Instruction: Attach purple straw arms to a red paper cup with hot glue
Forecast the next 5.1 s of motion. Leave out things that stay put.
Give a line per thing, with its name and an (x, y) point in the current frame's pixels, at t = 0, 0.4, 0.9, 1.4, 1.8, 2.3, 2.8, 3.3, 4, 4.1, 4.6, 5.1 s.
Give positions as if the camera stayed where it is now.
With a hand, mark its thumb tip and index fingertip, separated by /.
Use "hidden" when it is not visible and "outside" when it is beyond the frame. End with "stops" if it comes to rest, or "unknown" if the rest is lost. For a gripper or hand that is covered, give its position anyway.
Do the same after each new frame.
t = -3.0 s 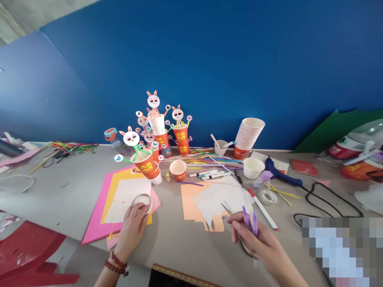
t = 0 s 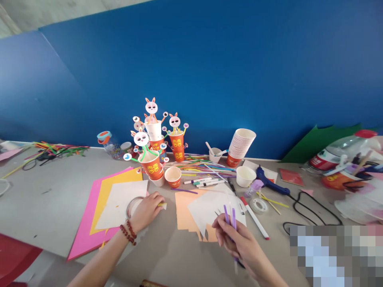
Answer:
bunch of purple straws: (231, 224) (232, 224) (232, 223) (233, 224) (233, 223) (198, 190) (179, 183) (190, 172) (190, 170) (190, 170) (183, 166) (160, 161)
red bunny cup with green arms: (151, 165) (151, 165) (151, 165) (151, 165) (151, 165) (151, 165) (151, 165) (151, 165) (148, 161) (149, 161) (143, 158) (122, 156)
left hand: (161, 204)/(165, 203) (160, 206)/(164, 210) (136, 183)/(133, 177) (139, 184)/(140, 178) (141, 184)/(148, 180) (143, 188)/(147, 186) (156, 195)/(157, 194) (154, 183)/(141, 170) (156, 174)/(150, 164) (156, 174)/(151, 163) (149, 170)/(143, 159) (137, 169)/(125, 157)
right hand: (219, 218)/(215, 229) (220, 218)/(215, 228) (219, 217)/(216, 228) (221, 218)/(216, 229) (221, 217)/(216, 228) (185, 200)/(186, 195) (166, 194)/(168, 192) (180, 180)/(182, 181) (181, 178)/(182, 179) (182, 178)/(182, 179) (177, 175)/(176, 176) (162, 167)/(161, 169)

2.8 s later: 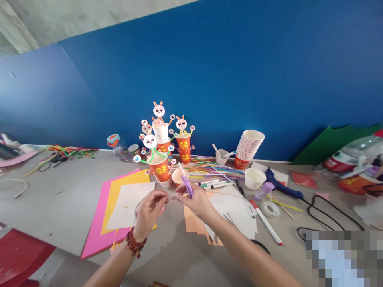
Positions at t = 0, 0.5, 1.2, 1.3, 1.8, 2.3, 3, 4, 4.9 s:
bunch of purple straws: (187, 185) (199, 174) (198, 172) (198, 172) (191, 168) (168, 163) (204, 175) (224, 220) (219, 228)
red bunny cup with green arms: (159, 167) (159, 167) (157, 163) (157, 163) (152, 160) (133, 158) (157, 169) stops
left hand: (165, 197)/(166, 196) (162, 184)/(149, 171) (164, 176)/(158, 166) (165, 175)/(158, 165) (158, 171)/(151, 161) (146, 171)/(135, 159) (163, 180)/(156, 171) (216, 228)/(219, 228) (226, 229)/(227, 236)
right hand: (176, 196)/(177, 193) (188, 182)/(190, 183) (190, 180)/(191, 181) (190, 180)/(190, 181) (185, 177)/(185, 178) (169, 169)/(169, 171) (196, 180)/(197, 190) (217, 202)/(207, 212) (216, 205)/(209, 216)

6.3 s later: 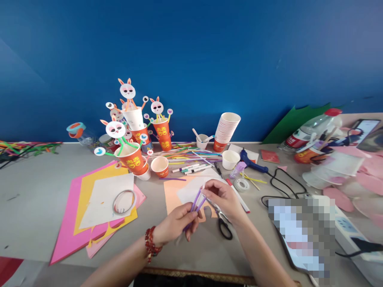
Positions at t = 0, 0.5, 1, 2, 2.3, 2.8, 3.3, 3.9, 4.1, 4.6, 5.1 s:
bunch of purple straws: (193, 210) (188, 197) (191, 200) (188, 207) stops
left hand: (198, 210)/(200, 217) (189, 193)/(196, 201) (197, 203)/(199, 211) (193, 203)/(198, 216) (193, 203)/(200, 212) (193, 202)/(201, 212) (191, 200)/(200, 211) (190, 201)/(201, 210) (190, 200)/(201, 211) (191, 202)/(200, 214) (190, 200)/(200, 211)
right hand: (204, 188)/(206, 188) (207, 231)/(197, 228) (204, 193)/(203, 191) (192, 196)/(197, 200) (192, 193)/(197, 198) (191, 194)/(196, 198) (190, 196)/(195, 199) (190, 193)/(195, 196) (190, 194)/(196, 200) (189, 195)/(195, 201) (189, 195)/(192, 202)

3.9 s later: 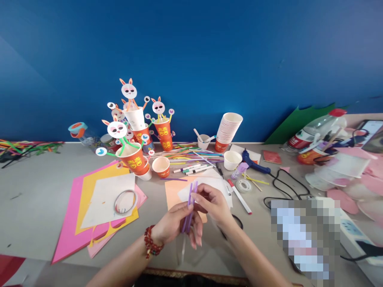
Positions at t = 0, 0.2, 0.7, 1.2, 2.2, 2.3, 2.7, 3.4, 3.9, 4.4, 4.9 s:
left hand: (192, 202)/(203, 211) (191, 201)/(202, 212) (192, 203)/(202, 216) (191, 201)/(201, 213) (193, 203)/(200, 216) (193, 204)/(199, 217) (193, 206)/(202, 220) (197, 198)/(202, 207) (197, 197)/(201, 204) (193, 199)/(193, 210) (191, 200)/(192, 212)
right hand: (192, 194)/(197, 198) (191, 195)/(197, 201) (191, 196)/(197, 203) (190, 197)/(193, 203) (191, 193)/(188, 197) (191, 193)/(188, 197) (192, 193)/(188, 197) (193, 192)/(190, 194) (195, 193)/(190, 194) (217, 193)/(212, 188) (246, 191)/(244, 190)

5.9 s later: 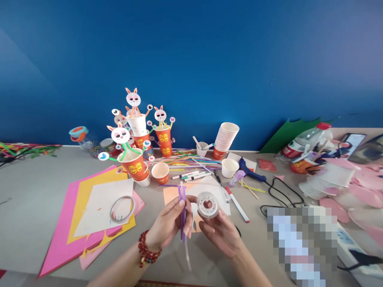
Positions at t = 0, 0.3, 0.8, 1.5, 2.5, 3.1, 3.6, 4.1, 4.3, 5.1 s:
bunch of purple straws: (183, 212) (184, 213) (184, 211) (180, 195) (185, 199) (174, 201) (183, 203) (179, 212) (181, 219) (178, 204)
small clear tape roll: (207, 205) (203, 207) (202, 204) (200, 204) (199, 205) (200, 215) (193, 225) (202, 233) (204, 241) hidden
left hand: (185, 201)/(190, 212) (186, 202)/(192, 214) (187, 201)/(192, 210) (183, 200)/(188, 196) (188, 201)/(191, 197) (183, 199)/(179, 204) (187, 213)/(183, 215) (184, 227)/(179, 227) (185, 229)/(180, 232) (185, 201)/(189, 208)
right hand: (217, 211)/(208, 208) (213, 212)/(201, 207) (207, 218)/(204, 206) (205, 214)/(202, 209) (203, 215)/(200, 210) (202, 228)/(201, 222) (201, 236)/(188, 213) (203, 238)/(204, 229) (207, 230)/(194, 229) (213, 217)/(214, 222)

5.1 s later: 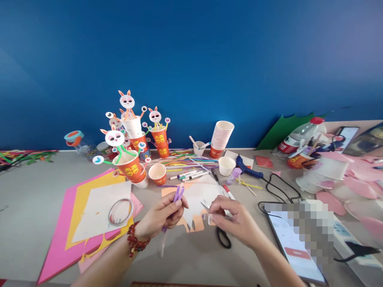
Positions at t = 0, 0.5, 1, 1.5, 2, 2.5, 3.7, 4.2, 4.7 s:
bunch of purple straws: (174, 205) (183, 209) (187, 205) (187, 205) (186, 205) (186, 203) (190, 203) (190, 207) (193, 208)
left hand: (182, 201)/(186, 208) (189, 203)/(195, 212) (193, 203)/(195, 213) (193, 202)/(196, 212) (193, 202)/(195, 213) (194, 203)/(195, 214) (195, 207)/(199, 220) (195, 209)/(199, 223) (196, 212)/(200, 227)
right hand: (209, 215)/(211, 221) (200, 208)/(205, 217) (200, 200)/(203, 209) (198, 197)/(202, 207) (197, 195)/(203, 205) (195, 196)/(202, 205) (195, 202)/(196, 202) (195, 201)/(197, 199) (197, 207)/(193, 207)

